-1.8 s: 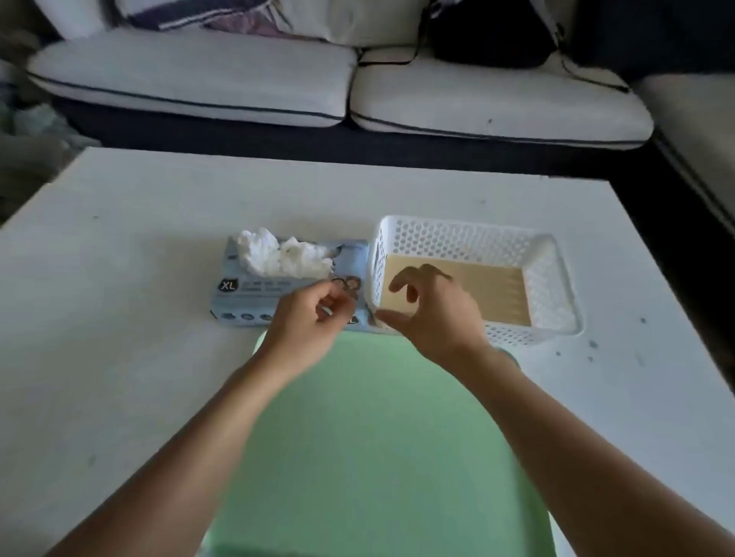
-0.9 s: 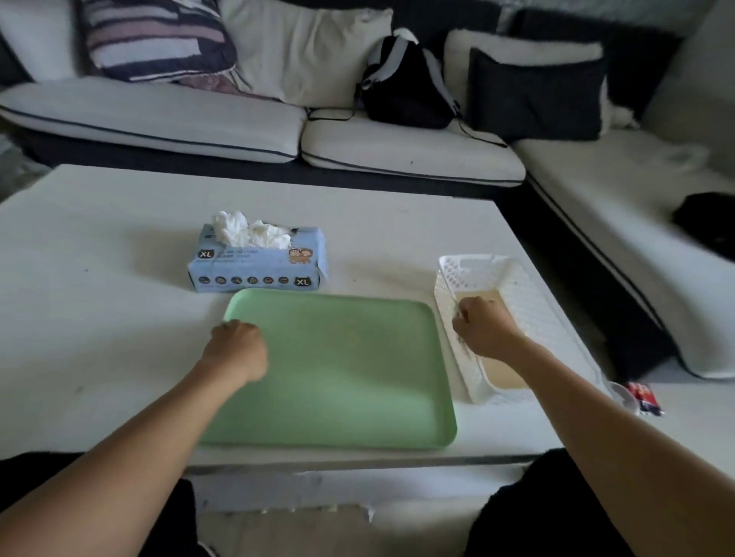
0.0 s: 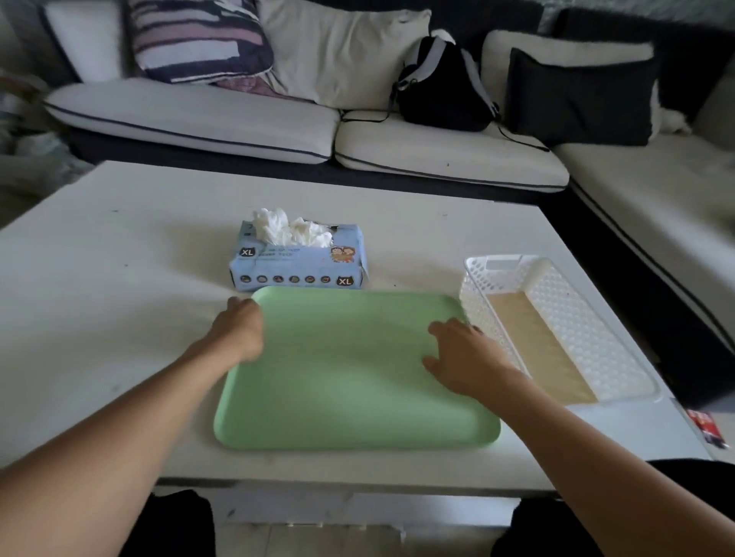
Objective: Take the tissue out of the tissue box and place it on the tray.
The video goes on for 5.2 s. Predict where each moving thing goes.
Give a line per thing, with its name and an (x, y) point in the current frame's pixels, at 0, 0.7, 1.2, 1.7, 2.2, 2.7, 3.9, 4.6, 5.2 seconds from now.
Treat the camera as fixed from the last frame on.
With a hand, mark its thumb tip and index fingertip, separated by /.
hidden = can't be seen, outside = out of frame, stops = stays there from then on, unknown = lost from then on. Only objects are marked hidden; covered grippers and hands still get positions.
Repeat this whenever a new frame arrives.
light blue glove box: (299, 261) (307, 250) (354, 272) (343, 310) (371, 291) (363, 290) (355, 285) (340, 276) (266, 266)
bunch of white gloves: (292, 230) (298, 221) (347, 237) (366, 280) (401, 293) (385, 287) (398, 251) (430, 213) (445, 212)
left hand: (240, 336)/(243, 317) (268, 265)/(269, 258) (301, 270)/(289, 268) (341, 316)/(326, 309) (373, 301)/(330, 269) (341, 292)/(327, 268) (329, 266)/(328, 275) (300, 256)/(302, 261) (242, 264)/(238, 270)
right hand: (422, 356)/(431, 334) (349, 237)/(356, 258) (406, 279)/(407, 277) (358, 322)/(383, 293) (382, 294)/(399, 285) (396, 291)/(395, 283) (406, 263)/(417, 240) (457, 237)/(440, 205) (470, 233)/(456, 193)

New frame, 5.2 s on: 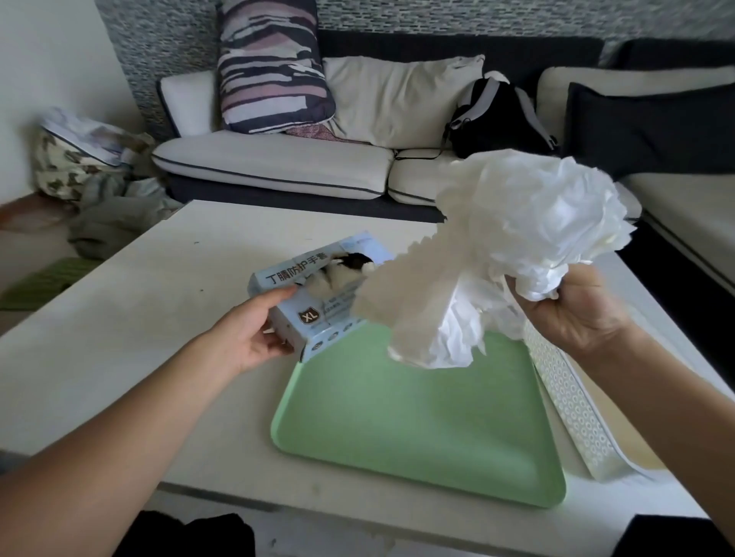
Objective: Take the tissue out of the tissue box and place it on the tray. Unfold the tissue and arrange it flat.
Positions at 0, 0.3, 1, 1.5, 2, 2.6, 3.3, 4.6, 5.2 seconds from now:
light blue glove box: (322, 295) (278, 288) (240, 317) stops
bunch of white gloves: (500, 247) (465, 322) (370, 383) (335, 359) (338, 358) (331, 360) (328, 361) (325, 360) (369, 367)
white disposable glove: hidden hidden hidden hidden hidden hidden (365, 357) (423, 325) (477, 336)
left hand: (301, 293)/(296, 298) (251, 287)/(246, 292) (342, 373)/(310, 330) (343, 368)/(335, 355) (336, 368)/(347, 341) (347, 363)/(346, 316) (346, 346)/(348, 321) (292, 303)/(310, 296) (464, 325)/(470, 316)
right hand: (526, 269)/(510, 228) (472, 293)/(458, 286) (398, 380)/(416, 363) (358, 371)/(369, 324) (356, 374)/(349, 352) (390, 349)/(396, 349) (384, 353)/(388, 355) (434, 275)/(427, 261) (482, 312)/(465, 274)

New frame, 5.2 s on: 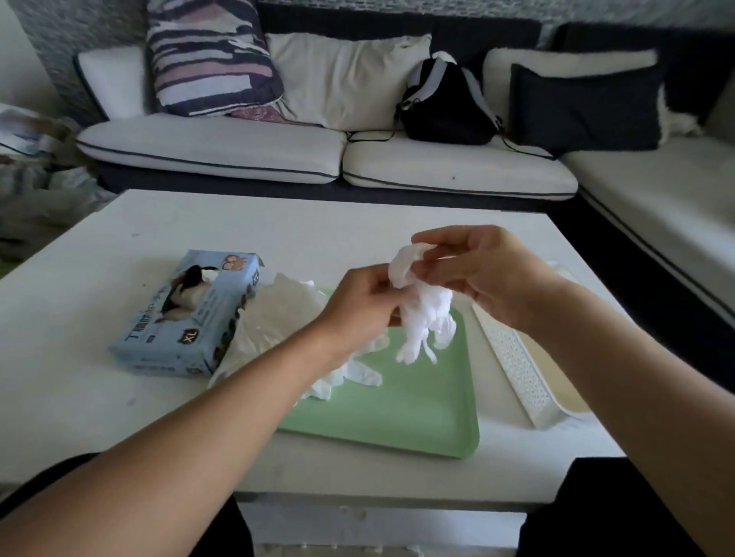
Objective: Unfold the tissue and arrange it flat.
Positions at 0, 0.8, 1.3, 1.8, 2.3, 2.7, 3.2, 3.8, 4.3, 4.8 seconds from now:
white disposable glove: (421, 304) (475, 319) (470, 300) (459, 283) (434, 355) (426, 375) (427, 381) stops
white disposable glove: hidden hidden hidden hidden hidden (370, 339) (342, 316) (371, 269) (398, 280) (418, 308)
left hand: (413, 297)/(419, 289) (407, 284)/(418, 289) (426, 279)/(407, 278) (418, 237)/(400, 251) (398, 407)/(384, 400) (384, 368)/(388, 339) (328, 287)/(325, 295) (357, 260)/(376, 264) (375, 286)/(399, 298) (422, 284)/(415, 272)
right hand: (428, 283)/(412, 248) (452, 267)/(430, 289) (451, 264)/(432, 282) (453, 243)/(462, 258) (450, 403)/(439, 404) (405, 400)/(397, 360) (373, 365)/(369, 339) (387, 301)/(379, 260) (417, 277)/(411, 276) (443, 259)/(418, 265)

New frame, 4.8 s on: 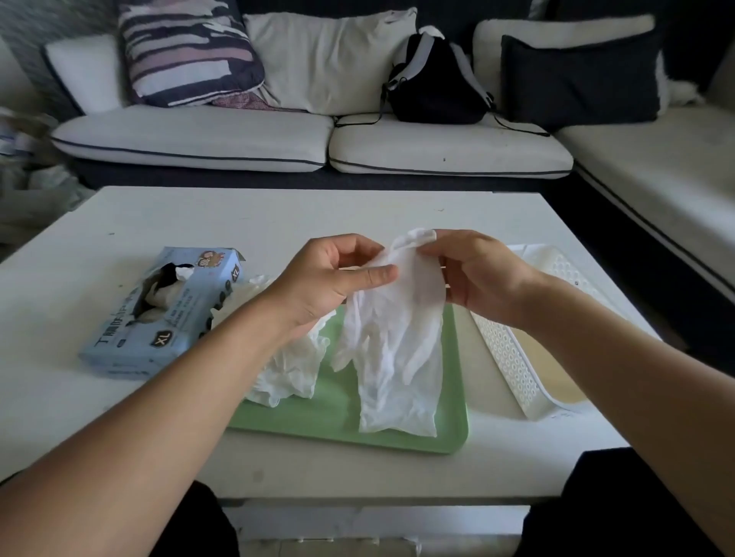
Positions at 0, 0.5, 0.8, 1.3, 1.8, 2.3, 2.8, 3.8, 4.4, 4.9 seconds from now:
white disposable glove: (396, 301) (409, 306) (411, 310) (407, 311) (402, 315) (395, 360) (393, 308) (397, 368) stops
left hand: (396, 275)/(390, 262) (389, 274)/(405, 264) (399, 308)/(395, 280) (402, 300)/(400, 267) (363, 268)/(354, 261) (381, 306)/(378, 285) (374, 329)/(384, 324) (376, 349)/(357, 324) (364, 346)/(353, 329) (358, 352)/(370, 339)
right hand: (422, 246)/(397, 254) (426, 254)/(397, 261) (418, 266)/(390, 241) (426, 261)/(410, 265) (418, 280)/(430, 272) (418, 313)/(419, 311) (427, 334)/(418, 331) (390, 302)/(396, 294) (388, 302)/(384, 303) (398, 316)/(394, 310)

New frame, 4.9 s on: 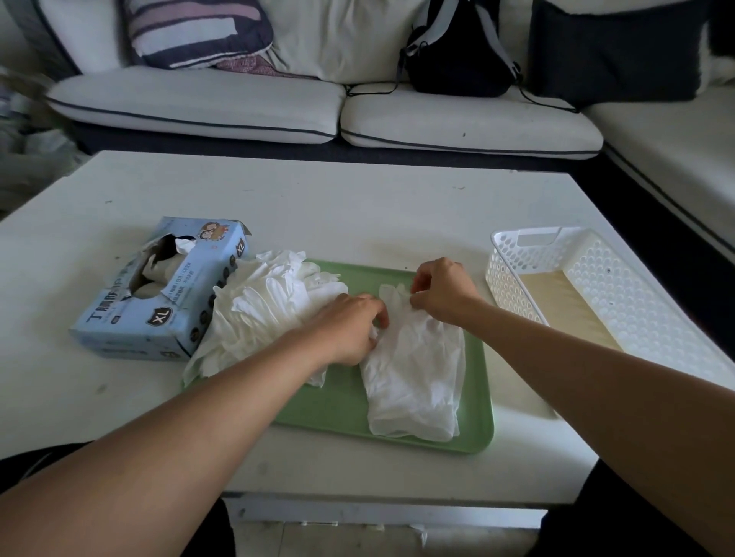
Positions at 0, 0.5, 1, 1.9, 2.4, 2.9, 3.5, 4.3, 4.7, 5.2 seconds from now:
left hand: (372, 337)/(385, 324) (369, 335)/(399, 307) (389, 339)/(392, 307) (351, 329)/(373, 321) (390, 352)/(406, 334) (389, 351)/(408, 329) (391, 350)/(407, 313) (401, 337)/(399, 291) (406, 349)/(415, 307) (414, 388)/(423, 320)
right hand: (415, 300)/(412, 293) (425, 291)/(423, 270) (445, 266)/(442, 274) (442, 293)/(435, 267) (420, 292)/(451, 308) (419, 295)/(427, 284) (437, 298)/(432, 290) (409, 288)/(404, 284) (429, 295)/(439, 277) (449, 294)/(456, 302)

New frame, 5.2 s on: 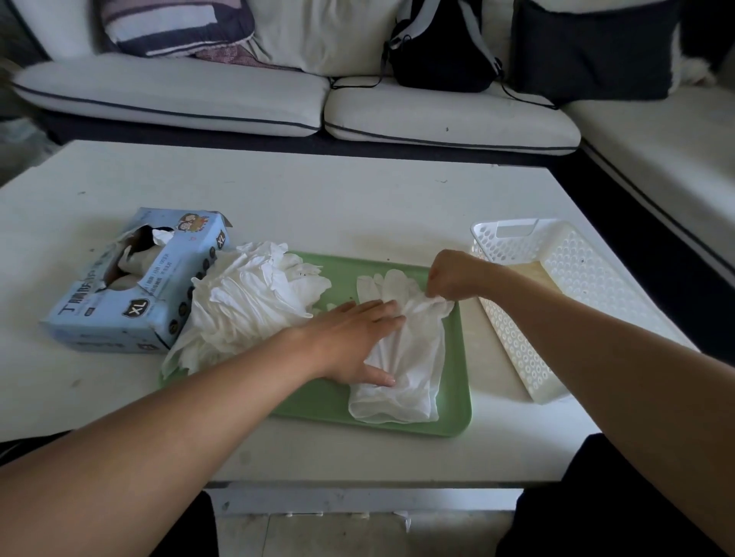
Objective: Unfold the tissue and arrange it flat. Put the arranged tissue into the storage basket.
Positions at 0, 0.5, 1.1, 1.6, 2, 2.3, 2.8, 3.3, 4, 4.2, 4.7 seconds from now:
white disposable glove: (401, 354) (401, 354) (401, 354) (403, 345) (401, 335) (420, 325) (487, 309) (591, 215) (622, 214) (625, 218) (583, 325)
white disposable glove: (402, 342) (402, 343) (403, 340) (400, 338) (399, 330) (416, 320) (481, 306) (584, 213) (616, 212) (616, 216) (568, 321)
left hand: (395, 376)/(405, 309) (403, 390)/(390, 360) (407, 412)/(400, 391) (404, 425)/(387, 399) (388, 404)/(386, 392) (416, 341)/(398, 345) (473, 236)/(456, 233) (567, 142)/(568, 152) (629, 146)/(609, 154) (617, 200)/(595, 202) (588, 373)/(542, 375)
right hand: (430, 284)/(437, 293) (414, 284)/(419, 282) (435, 296)/(439, 290) (424, 415)/(424, 394) (431, 413)/(424, 389) (440, 346)/(456, 352) (514, 224)/(525, 235) (648, 129)/(601, 145) (670, 145)/(652, 157) (636, 214)/(636, 204) (619, 375)/(595, 368)

